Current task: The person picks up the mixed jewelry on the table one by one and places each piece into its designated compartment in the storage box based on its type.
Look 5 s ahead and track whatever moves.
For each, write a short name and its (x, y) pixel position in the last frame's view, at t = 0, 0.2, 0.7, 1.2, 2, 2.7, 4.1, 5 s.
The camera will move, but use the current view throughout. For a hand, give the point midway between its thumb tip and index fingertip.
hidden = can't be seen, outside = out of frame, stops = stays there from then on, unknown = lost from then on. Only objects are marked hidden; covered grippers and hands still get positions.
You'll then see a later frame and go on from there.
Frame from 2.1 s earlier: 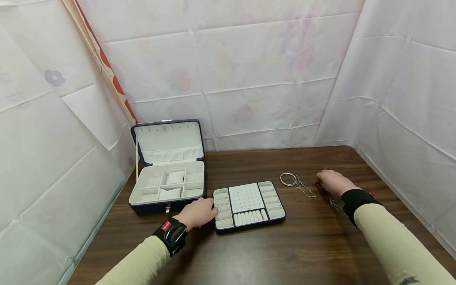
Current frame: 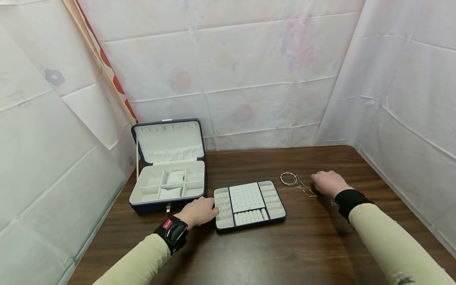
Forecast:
right hand: (312, 184) (313, 183) (311, 187) (313, 184) (314, 183) (298, 176) (267, 186) (259, 203)

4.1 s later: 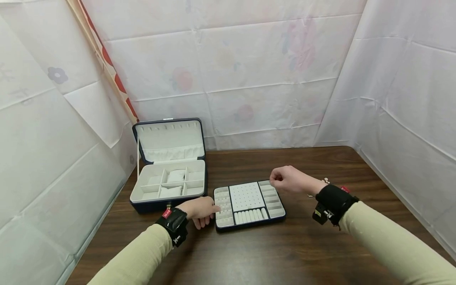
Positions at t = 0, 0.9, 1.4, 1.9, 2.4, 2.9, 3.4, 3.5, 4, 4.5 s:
small gold ring: hidden (263, 201) (261, 207) (261, 209) (261, 209) (261, 212) stops
right hand: (267, 185) (259, 202) (258, 211) stops

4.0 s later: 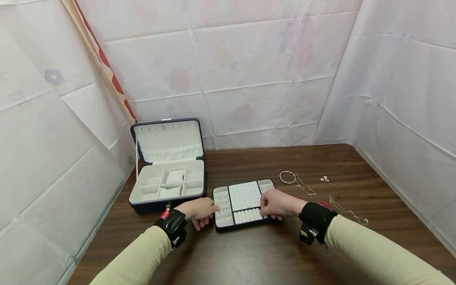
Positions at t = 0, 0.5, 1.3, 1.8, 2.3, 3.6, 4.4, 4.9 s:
right hand: (258, 214) (258, 214) (281, 185) (301, 171) (316, 173) (322, 184) stops

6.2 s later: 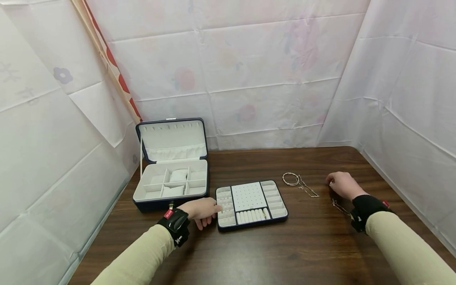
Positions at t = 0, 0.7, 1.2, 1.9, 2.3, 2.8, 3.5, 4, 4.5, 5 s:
white stud earring: hidden (329, 183) (327, 181) (321, 177) (318, 177) (312, 177) (307, 176) (306, 176) (297, 174) (287, 176)
right hand: (326, 185) (325, 181) (320, 176) (315, 174) (313, 172) (307, 172) (301, 174) (302, 169) (293, 169) (283, 172)

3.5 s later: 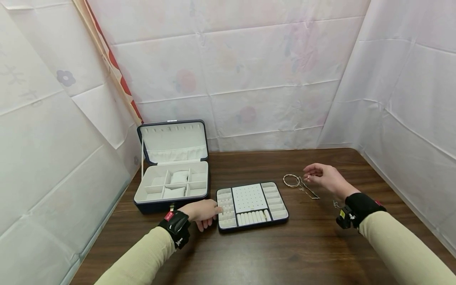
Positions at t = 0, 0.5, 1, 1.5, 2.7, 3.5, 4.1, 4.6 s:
white stud earring: (308, 177) (306, 177) (298, 176) (288, 178) (284, 174) (280, 181) (275, 190) (274, 197)
right hand: (302, 175) (302, 171) (294, 170) (283, 174) (281, 172) (275, 176) (268, 187) (265, 193)

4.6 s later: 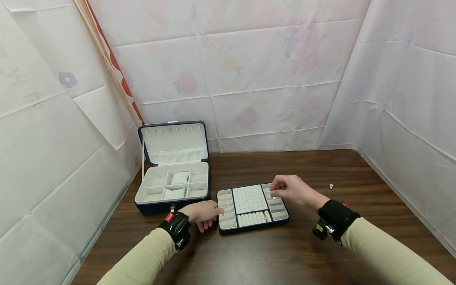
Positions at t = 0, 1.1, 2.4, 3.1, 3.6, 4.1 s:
white stud earring: (274, 198) (271, 204) (263, 204) stops
right hand: (266, 194) (263, 202) (258, 204) stops

